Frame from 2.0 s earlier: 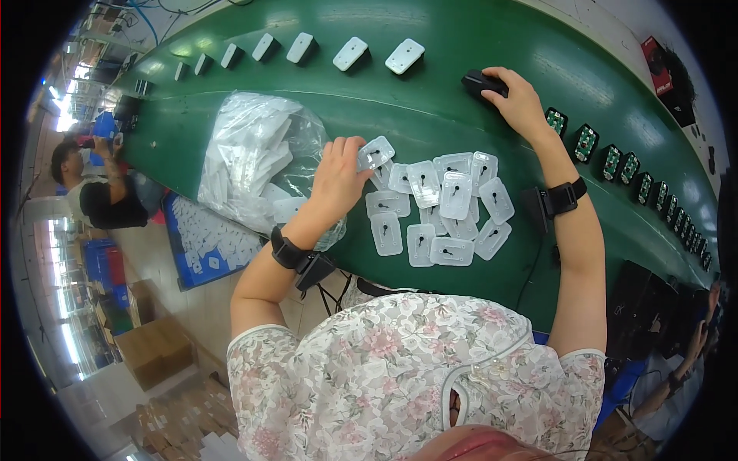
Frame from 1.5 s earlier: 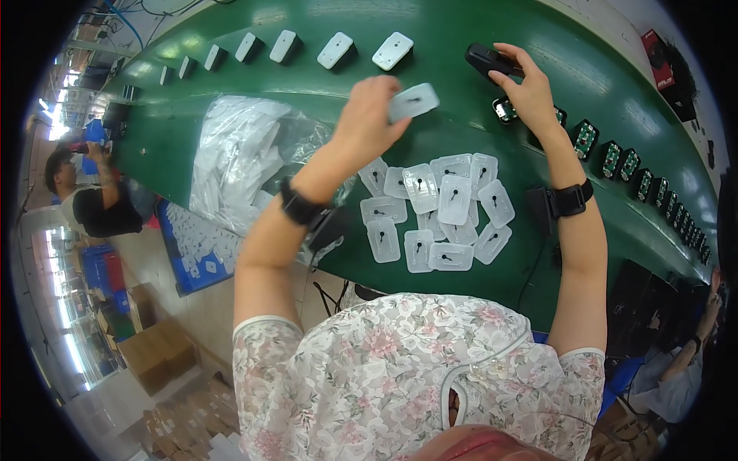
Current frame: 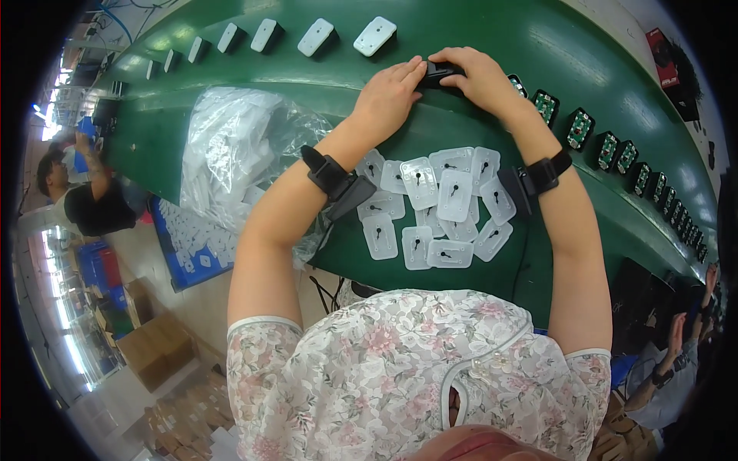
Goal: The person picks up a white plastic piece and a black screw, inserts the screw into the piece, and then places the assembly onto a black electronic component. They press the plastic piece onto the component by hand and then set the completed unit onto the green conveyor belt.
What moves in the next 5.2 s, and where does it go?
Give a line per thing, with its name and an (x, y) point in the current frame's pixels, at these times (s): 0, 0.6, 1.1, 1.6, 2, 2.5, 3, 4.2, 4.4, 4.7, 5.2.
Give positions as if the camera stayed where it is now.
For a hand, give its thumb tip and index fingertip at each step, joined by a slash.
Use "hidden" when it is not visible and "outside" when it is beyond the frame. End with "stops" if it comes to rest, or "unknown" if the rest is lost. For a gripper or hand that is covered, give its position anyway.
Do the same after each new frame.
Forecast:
white plastic cover: hidden (406, 54) (379, 58) stops
white plastic cover: (371, 166) (371, 166) (371, 161) (390, 126) (404, 119) (410, 126) hidden (406, 53) stops
white plastic cover: (394, 176) (394, 176) (394, 176) (394, 176) (394, 176) (394, 176) (394, 176) (411, 172) (414, 172) (408, 171) (371, 128)
black electronic housing: (438, 74) (412, 61) (388, 69) stops
black electronic housing: (515, 86) (486, 88) (470, 81) (467, 81) (432, 98) (407, 117) (407, 115) (413, 66) stops
black electronic housing: (543, 107) (543, 107) (543, 107) (543, 107) (543, 107) (543, 107) (543, 107) (495, 97) (477, 104) (473, 116) (470, 103)
left hand: (409, 88)/(426, 63) (397, 54)/(382, 61) (364, 164)/(347, 168) (395, 138)/(375, 122) (391, 121)/(395, 96) (364, 139)/(392, 112) (387, 146)/(393, 112) (409, 141)/(386, 127) (395, 174)/(386, 153) (379, 169)/(377, 147) (362, 123)/(363, 104)
right hand: (444, 76)/(434, 53) (499, 105)/(483, 70) (471, 80)/(480, 63) (476, 88)/(472, 58) (451, 107)/(439, 77) (426, 117)/(404, 94) (428, 116)/(400, 95) (484, 93)/(494, 74) (463, 100)/(473, 84) (451, 121)/(465, 105) (469, 113)/(472, 86)

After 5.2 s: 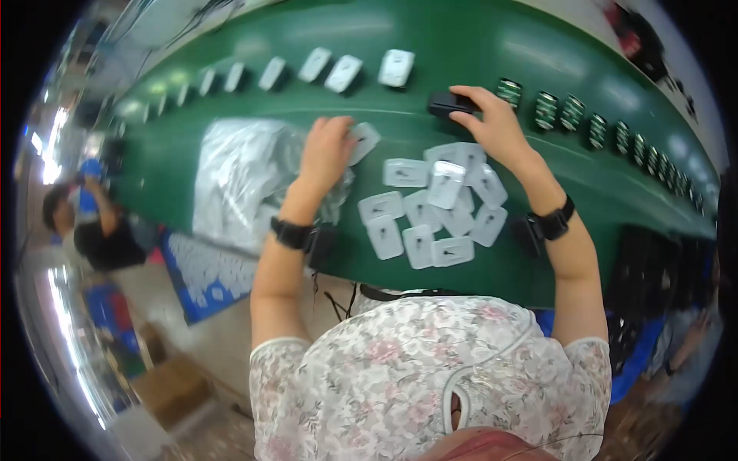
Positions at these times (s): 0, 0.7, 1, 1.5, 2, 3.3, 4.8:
white plastic cover: (361, 142) (350, 160) (374, 137) (410, 105) (441, 80) (387, 74) (387, 74)
white plastic cover: (381, 207) (381, 207) (381, 207) (381, 207) (381, 207) (355, 160) (356, 159)
white plastic cover: (405, 173) (405, 173) (405, 173) (405, 173) (405, 173) (405, 150) hidden
black electronic housing: (452, 105) (360, 146) (361, 150) (367, 141) (448, 91) (375, 82) (375, 82)
black electronic housing: (509, 95) (509, 95) (509, 95) (509, 95) (487, 99) (479, 116) (355, 146)
left hand: (353, 141)/(352, 122) (338, 171)/(347, 140) (343, 177)/(359, 145) (368, 164)/(359, 137) (438, 85)/(433, 90) (402, 151)/(413, 134) (325, 165)/(335, 131)
right hand: (453, 117)/(453, 90) (388, 146)/(371, 125) (386, 152)/(366, 134) (378, 135)/(364, 121) (473, 80)/(490, 70) (487, 118)/(485, 97) (380, 138)/(365, 122)

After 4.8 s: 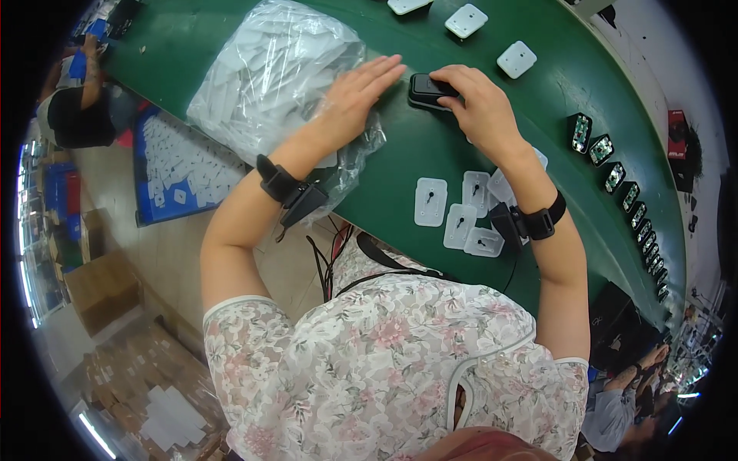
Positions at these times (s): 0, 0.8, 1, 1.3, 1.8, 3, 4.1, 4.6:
white plastic cover: (427, 105) (507, 96) (524, 95) (547, 95) (541, 84) (531, 73) stops
white plastic cover: hidden hidden (484, 127) (484, 127) hidden (451, 110) hidden (448, 118)
black electronic housing: (432, 91) (439, 98) (455, 87) (528, 83) hidden hidden (518, 82) (518, 82)
black electronic housing: (579, 131) (579, 131) (579, 131) (579, 131) (563, 117) (494, 103) (442, 105) (448, 105)
left hand: (370, 97)/(402, 67) (411, 115)/(437, 88) (427, 94)/(436, 71) (518, 86)/(510, 80) (517, 80)/(500, 86) (437, 115)/(447, 91) (396, 112)/(437, 91) (394, 104)/(441, 88)
right hand: (445, 97)/(440, 74) (452, 96)/(443, 72) (449, 73)/(444, 56) (587, 81)/(583, 69) (564, 103)/(568, 97) (494, 108)/(502, 78) (457, 117)/(449, 92) (461, 113)/(455, 89)

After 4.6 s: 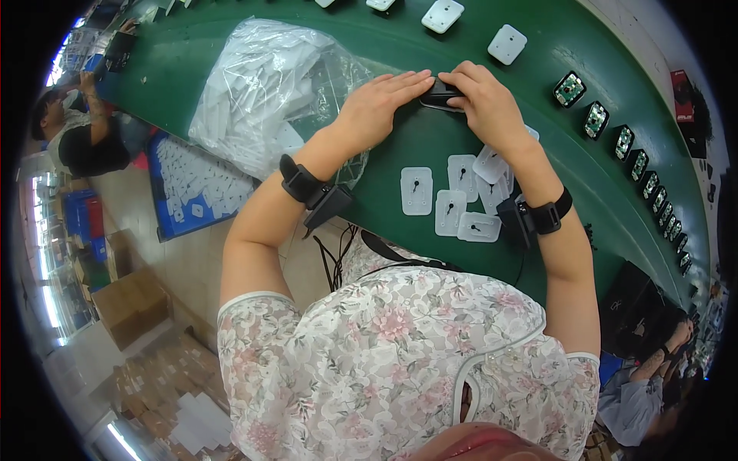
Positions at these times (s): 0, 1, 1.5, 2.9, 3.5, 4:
white plastic cover: (438, 105) (449, 47) (452, 25) (511, 50) stops
white plastic cover: (416, 190) (416, 190) (416, 190) (416, 190) (425, 142) (438, 112)
black electronic housing: (441, 92) (455, 82) hidden (462, 48) stops
black electronic housing: (568, 89) (568, 89) (568, 89) (529, 74) (490, 84) (452, 89)
left hand: (388, 99)/(431, 77) (433, 97)/(435, 70) (445, 28)/(444, 39) (454, 118)/(434, 94) (401, 152)/(402, 127) (418, 114)/(422, 85)
right hand: (456, 99)/(445, 76) (457, 78)/(451, 62) (557, 79)/(545, 68) (515, 50)/(535, 53) (493, 94)/(496, 55) (473, 103)/(460, 69)

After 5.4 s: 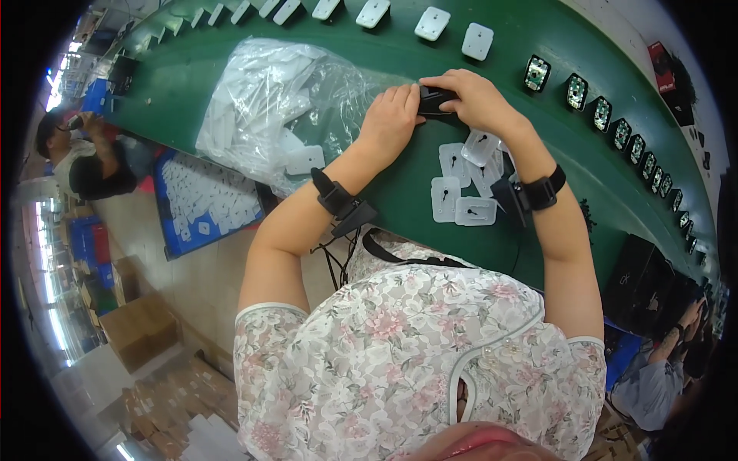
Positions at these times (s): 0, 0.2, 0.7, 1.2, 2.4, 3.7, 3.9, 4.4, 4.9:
white plastic cover: hidden (433, 97) (502, 65) (501, 54) (491, 48) stops
white plastic cover: (481, 144) (481, 144) (481, 144) hidden (438, 101) hidden hidden (446, 88) (524, 80)
black electronic housing: (436, 100) (427, 87) (482, 57) hidden hidden hidden hidden (445, 55) (445, 55)
black electronic housing: (536, 74) (536, 74) (531, 76) (584, 111) (506, 89) (425, 107) (430, 107) (439, 79) (477, 78)
black electronic housing: (575, 91) (575, 91) (575, 91) (575, 91) (575, 91) (575, 91) (575, 91) (577, 76) (578, 67)
left hand: (416, 116)/(416, 87) (416, 102)/(411, 78) (479, 66)/(474, 69) (491, 53)/(486, 67) (427, 112)/(424, 105) (397, 130)/(414, 102) (407, 131)/(414, 100) (432, 96)/(421, 84) (514, 80)/(510, 93)
right hand: (444, 106)/(427, 82) (445, 85)/(440, 64) (518, 60)/(535, 61) (588, 108)/(596, 97) (514, 93)/(519, 81) (437, 118)/(427, 94) (440, 113)/(431, 91) (515, 37)/(526, 29) (563, 64)/(580, 57)

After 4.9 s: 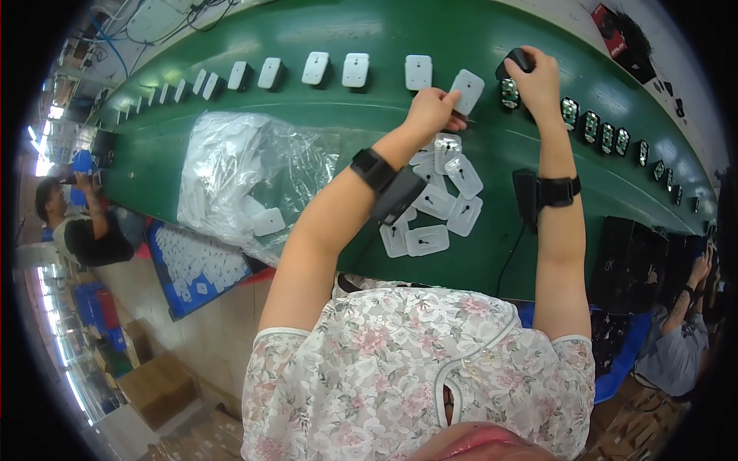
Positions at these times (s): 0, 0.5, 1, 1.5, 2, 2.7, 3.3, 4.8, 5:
white plastic cover: (466, 91) (446, 78) (427, 77) stops
white plastic cover: (389, 199) (389, 199) (389, 199) (371, 175) (370, 160) (370, 158) hidden (330, 70) (329, 73)
black electronic housing: (421, 101) (451, 92) (417, 89) stops
black electronic housing: (517, 62) (552, 116) (503, 129) (474, 126) (448, 104) (375, 128) (376, 160) hidden hidden
left hand: (458, 92)/(458, 104) (438, 77)/(439, 91) (407, 105)/(390, 104) (384, 165)/(367, 157) (384, 169)/(367, 151) (343, 171)/(340, 145) (350, 180)/(364, 153) (329, 72)/(334, 85) (327, 78)/(328, 90)
right hand: (505, 61)/(522, 48) (549, 115)/(567, 99) (506, 131)/(523, 111) (473, 126)/(481, 102) (456, 113)/(453, 99) (395, 134)/(381, 114) (390, 162)/(373, 146) (512, 105)/(503, 97) (495, 85)/(486, 79)

